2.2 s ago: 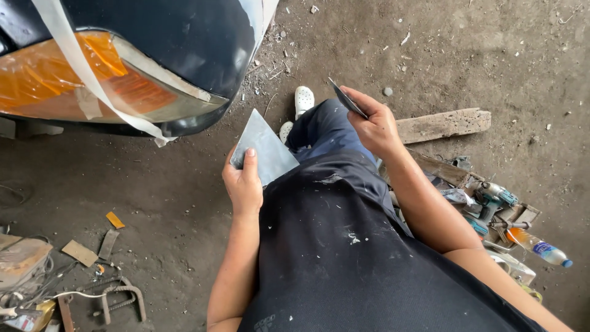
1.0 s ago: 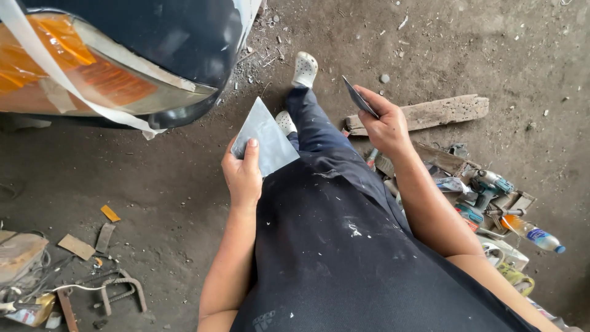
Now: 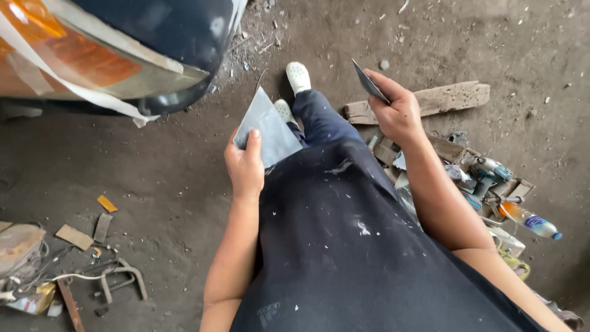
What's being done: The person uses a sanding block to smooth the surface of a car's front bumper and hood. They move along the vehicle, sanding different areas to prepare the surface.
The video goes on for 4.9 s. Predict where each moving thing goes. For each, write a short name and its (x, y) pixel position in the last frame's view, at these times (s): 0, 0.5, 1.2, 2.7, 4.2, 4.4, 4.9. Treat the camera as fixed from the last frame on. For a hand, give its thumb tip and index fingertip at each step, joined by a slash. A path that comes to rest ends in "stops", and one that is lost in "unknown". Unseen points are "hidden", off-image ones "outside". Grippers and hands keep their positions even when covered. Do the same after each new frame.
metal putty spreader: (266, 130) (257, 132) (278, 119) (322, 76) (325, 137) (321, 137) (299, 124)
metal putty spreader: (370, 82) (353, 83) (333, 80) (336, 19) outside outside outside
left hand: (255, 131)/(257, 123) (246, 134)/(248, 125) (253, 115)/(254, 104) (305, 70)/(297, 50) (318, 140)/(310, 129) (314, 140)/(306, 128) (284, 142)/(279, 125)
right hand: (370, 98)/(368, 75) (355, 100)/(350, 75) (339, 105)/(337, 62) (334, 41)/(324, 6) outside outside outside

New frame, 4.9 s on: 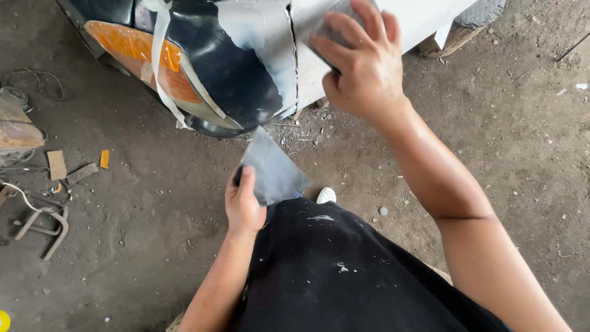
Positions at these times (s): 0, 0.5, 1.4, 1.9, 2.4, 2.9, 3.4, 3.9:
metal putty spreader: (269, 170) (248, 140) (225, 135) (240, 132) (260, 153) (273, 163) (277, 149) (282, 149)
metal putty spreader: (336, 30) (317, 131) (302, 156) (286, 156) (323, 109) (325, 126) (330, 121) (333, 112)
left hand: (249, 170)/(257, 160) (228, 147)/(239, 136) (203, 146)/(212, 128) (227, 147)/(226, 125) (240, 145)/(251, 134) (246, 150)/(259, 142) (275, 158)/(274, 140) (279, 159)/(279, 142)
right hand: (339, 71)/(312, 38) (333, 164)/(305, 141) (320, 173)/(298, 157) (293, 182)/(270, 174) (326, 124)/(318, 99) (331, 123)/(343, 98) (345, 111)/(343, 101) (351, 102)/(347, 89)

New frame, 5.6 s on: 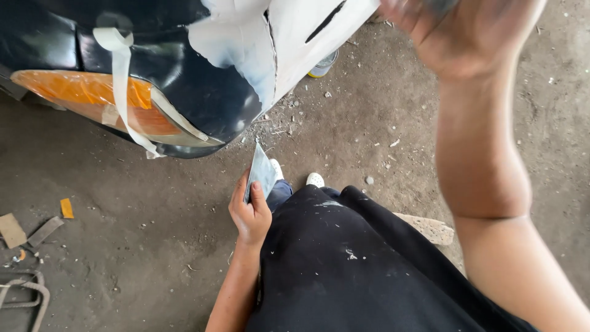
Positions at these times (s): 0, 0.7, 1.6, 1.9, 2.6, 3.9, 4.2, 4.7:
metal putty spreader: (260, 173) (259, 170) (254, 165) (265, 177) (292, 191) (227, 180) (234, 167) (269, 148)
metal putty spreader: hidden outside (306, 159) (330, 175) (336, 209) (271, 206) (264, 174) (295, 161)
left hand: (255, 181)/(250, 166) (252, 176)/(246, 164) (232, 175)/(235, 158) (250, 186)/(250, 168) (275, 195)/(273, 183) (205, 178)/(209, 164) (227, 174)/(223, 163) (264, 150)/(259, 137)

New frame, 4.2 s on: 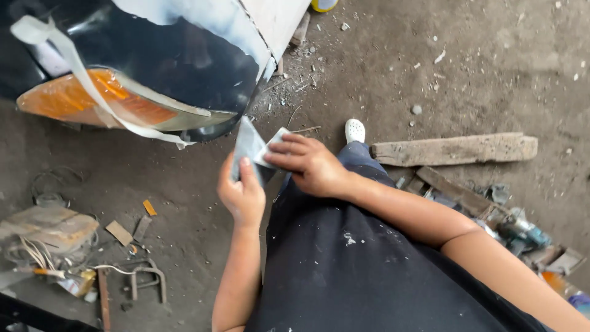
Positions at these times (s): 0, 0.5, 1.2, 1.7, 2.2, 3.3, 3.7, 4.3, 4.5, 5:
metal putty spreader: (249, 150) (267, 122) (280, 127) (282, 127) (262, 121) (350, 132) (380, 114) (403, 138) (416, 138) (471, 67)
metal putty spreader: (276, 148) (312, 125) (299, 48) (289, 59) (311, 117) (408, 92) (421, 102) (433, 106) (436, 107) (445, 110)
left hand: (244, 158)/(239, 149) (260, 125)/(254, 115) (274, 127)/(267, 122) (278, 127)/(273, 121) (244, 118)/(242, 115) (344, 137)/(350, 124) (370, 122)/(374, 108) (397, 111)/(396, 105) (429, 118)/(424, 112) (402, 129)/(391, 135)
right hand: (298, 167)/(269, 153) (318, 132)/(310, 111) (302, 45)/(301, 36) (285, 60)/(286, 48) (319, 132)/(298, 107) (418, 91)/(448, 64) (418, 113)/(424, 98) (418, 143)/(415, 136) (420, 145)/(418, 137) (486, 70)/(464, 71)

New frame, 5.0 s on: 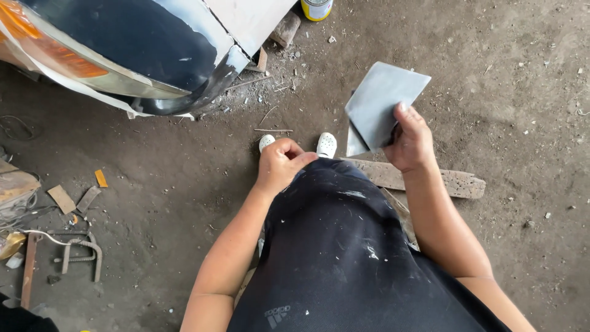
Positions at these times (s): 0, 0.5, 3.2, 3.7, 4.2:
metal putty spreader: (384, 101) (374, 107) (406, 76) (389, 80) (401, 64)
metal putty spreader: (356, 140) (343, 142) (372, 92) (358, 97) (368, 87)
left hand: (311, 150)/(303, 154) (270, 124)/(299, 119) outside unknown
right hand: (395, 108)/(380, 104) (391, 113)/(374, 107) (409, 86)/(406, 88) (400, 84)/(393, 84) (409, 73)/(402, 72)

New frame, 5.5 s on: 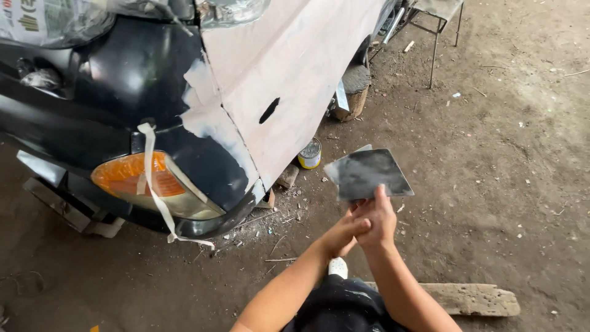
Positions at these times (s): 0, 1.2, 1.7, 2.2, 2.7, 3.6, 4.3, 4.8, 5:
metal putty spreader: (372, 174) (294, 214) (294, 216) (289, 215) (291, 222) (289, 219) (284, 217) (278, 228) (274, 225)
metal putty spreader: (336, 169) hidden hidden hidden hidden hidden (271, 217) (251, 217) (249, 212)
left hand: (365, 218)/(354, 195) (290, 229)/(282, 183) (290, 232)/(284, 188) (279, 224)/(279, 187) (282, 227)/(280, 190) (283, 225)/(269, 187) (253, 229)/(280, 226) (229, 217)/(255, 193) (238, 210)/(258, 192)
right hand: (384, 188)/(374, 181) (301, 216)/(295, 213) (299, 220)/(294, 217) (292, 223)/(286, 218) (295, 227)/(290, 220) (293, 229)/(290, 219) (294, 226)/(283, 223) (273, 227)/(279, 211) (267, 236)/(279, 212)

